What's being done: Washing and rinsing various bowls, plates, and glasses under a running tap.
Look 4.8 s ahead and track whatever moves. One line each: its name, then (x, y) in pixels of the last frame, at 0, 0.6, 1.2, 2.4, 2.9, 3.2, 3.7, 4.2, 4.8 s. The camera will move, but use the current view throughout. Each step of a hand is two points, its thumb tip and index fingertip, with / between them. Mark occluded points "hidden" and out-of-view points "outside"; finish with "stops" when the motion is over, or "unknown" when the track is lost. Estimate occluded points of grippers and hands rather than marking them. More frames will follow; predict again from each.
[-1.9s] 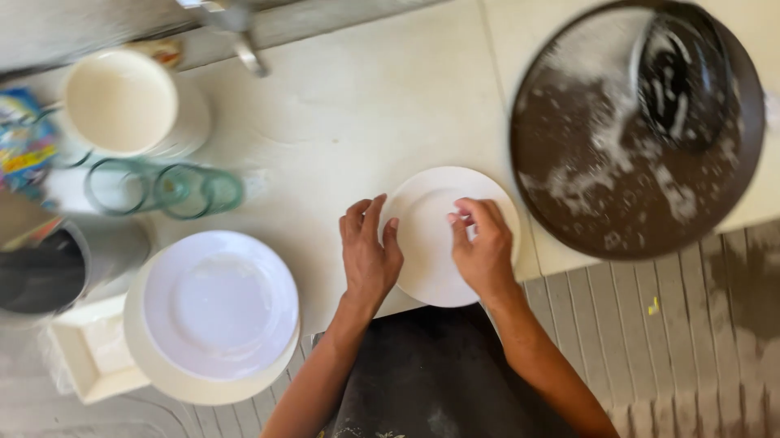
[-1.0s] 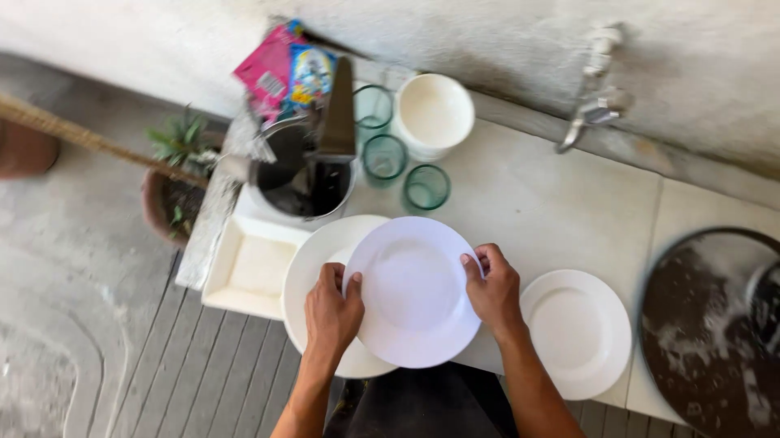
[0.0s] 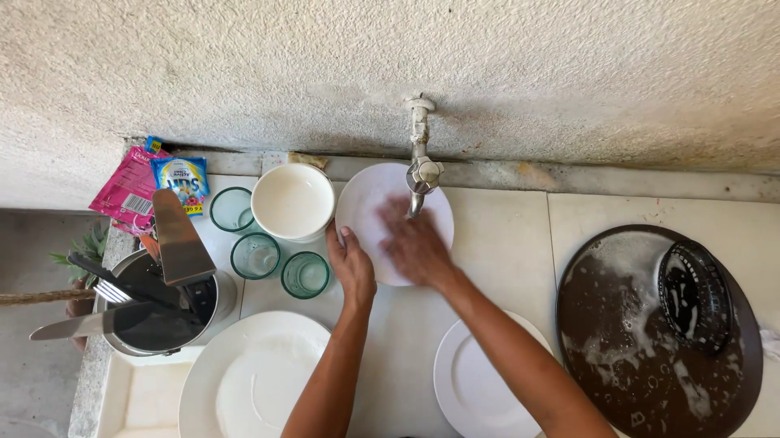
small lavender plate: (395, 224) (407, 225) (437, 217) (392, 200) (395, 207) (401, 213) (383, 206) (392, 209) (413, 223)
left hand: (345, 227)/(336, 212) (355, 228)/(358, 218) (398, 215)/(376, 188) (347, 199)/(349, 189) (348, 202)/(347, 190) (351, 205)/(360, 198) (340, 203)/(343, 192) (339, 210)/(342, 196) (356, 216)/(363, 208)
right hand: (372, 253)/(365, 213) (377, 240)/(384, 198) (478, 200)/(485, 189) (379, 221)/(387, 183) (378, 233)/(385, 192) (373, 236)/(377, 194) (400, 235)/(416, 202) (399, 242)/(415, 203) (449, 191)/(459, 189)

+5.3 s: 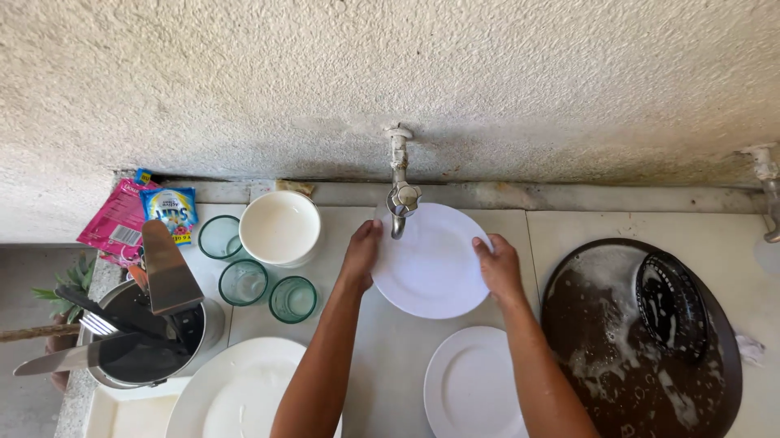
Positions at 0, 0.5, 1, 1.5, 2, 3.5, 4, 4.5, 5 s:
small lavender plate: (431, 260) (387, 250) (417, 245) (445, 268) (400, 231) (405, 240) (431, 249) (382, 246) (392, 237)
left hand: (379, 220)/(393, 230) (341, 234)/(335, 223) (364, 235)/(354, 226) (397, 218)/(425, 232) (350, 233)/(357, 219) (376, 247)/(362, 226) (371, 227)/(388, 229) (346, 244)/(353, 227) (338, 239)/(351, 229)
right hand: (473, 239)/(472, 242) (356, 250)/(359, 215) (453, 217)/(463, 209) (487, 306)/(483, 285) (377, 248)/(383, 211) (451, 221)/(446, 209) (485, 220)/(478, 218) (371, 225)/(380, 196) (426, 220)/(440, 207)

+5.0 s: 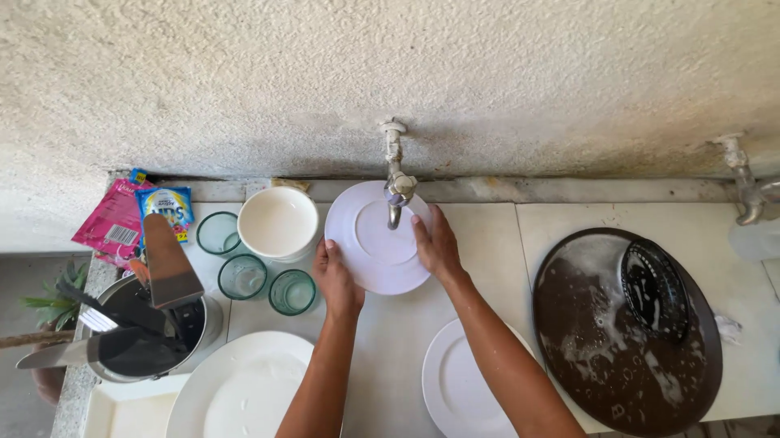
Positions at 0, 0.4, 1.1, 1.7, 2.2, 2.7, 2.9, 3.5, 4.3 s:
small lavender plate: (381, 237) (390, 216) (433, 277) (383, 237) (380, 250) (414, 301) (461, 330) (495, 378) (493, 382)
round cream dinner plate: (253, 405) (253, 405) (253, 405) (253, 405) (253, 405) (253, 405) (253, 405) (253, 405) (288, 412)
left hand: (328, 241)/(340, 230) (345, 230)/(336, 227) (382, 228)/(400, 234) (337, 239)/(326, 220) (340, 253)/(324, 231) (368, 290)/(346, 276) (418, 325)/(393, 291) (440, 370)/(427, 335) outside
right hand: (414, 219)/(427, 206) (448, 215)/(440, 229) (446, 322)/(434, 307) (370, 220)/(388, 190) (413, 219)/(418, 206) (435, 280)/(446, 290) (492, 302)/(498, 302) (503, 344)/(510, 330) (329, 376)/(344, 355)

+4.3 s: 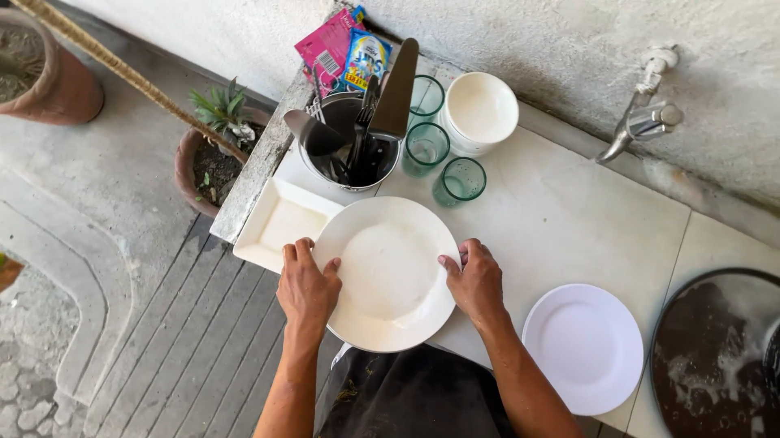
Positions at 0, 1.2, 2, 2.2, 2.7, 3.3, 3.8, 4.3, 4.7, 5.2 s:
round cream dinner plate: (386, 274) (553, 203) (548, 181) (536, 186) (584, 211) (560, 171) (559, 171) (560, 180) (607, 207) (592, 209)
left hand: (334, 262)/(309, 245) (522, 177)/(521, 173) (506, 147)/(518, 157) (500, 153)/(508, 164) (547, 160)/(532, 148) (539, 129)/(542, 126) (542, 137)/(539, 125) (538, 145)/(528, 142) (585, 189)/(577, 157) (572, 159)/(552, 143)
right hand: (442, 259)/(461, 250) (569, 207)/(602, 185) (527, 190)/(541, 153) (588, 180)/(621, 157) (657, 216)/(667, 211) (545, 177)/(555, 145) (552, 137)/(583, 111) (626, 181)/(629, 174) (678, 217)/(684, 211) (667, 223)/(672, 219)

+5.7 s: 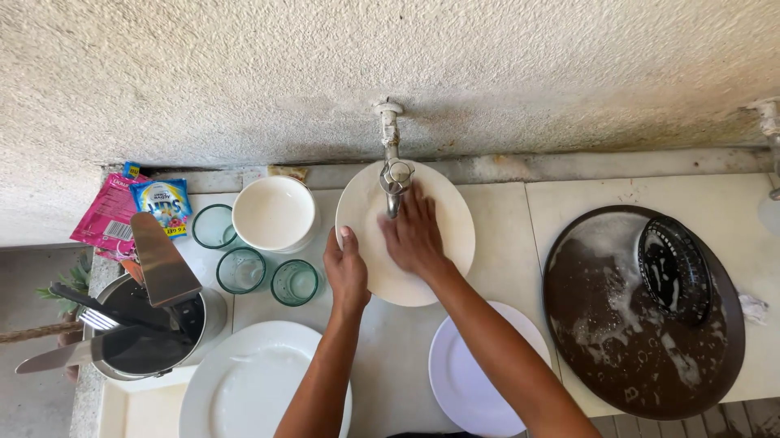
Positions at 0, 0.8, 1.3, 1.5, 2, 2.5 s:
round cream dinner plate: (405, 232) (387, 220) (391, 225) (391, 230) (394, 232) (369, 224)
left hand: (344, 227)/(358, 220) (332, 231)/(344, 222) (332, 234)/(346, 226) (335, 235)/(345, 225) (332, 235)/(347, 227) (310, 228)/(327, 220)
right hand: (375, 228)/(386, 197) (350, 250)/(347, 208) (349, 248)/(343, 209) (352, 252)/(346, 210) (362, 259)/(361, 215) (370, 264)/(366, 222)

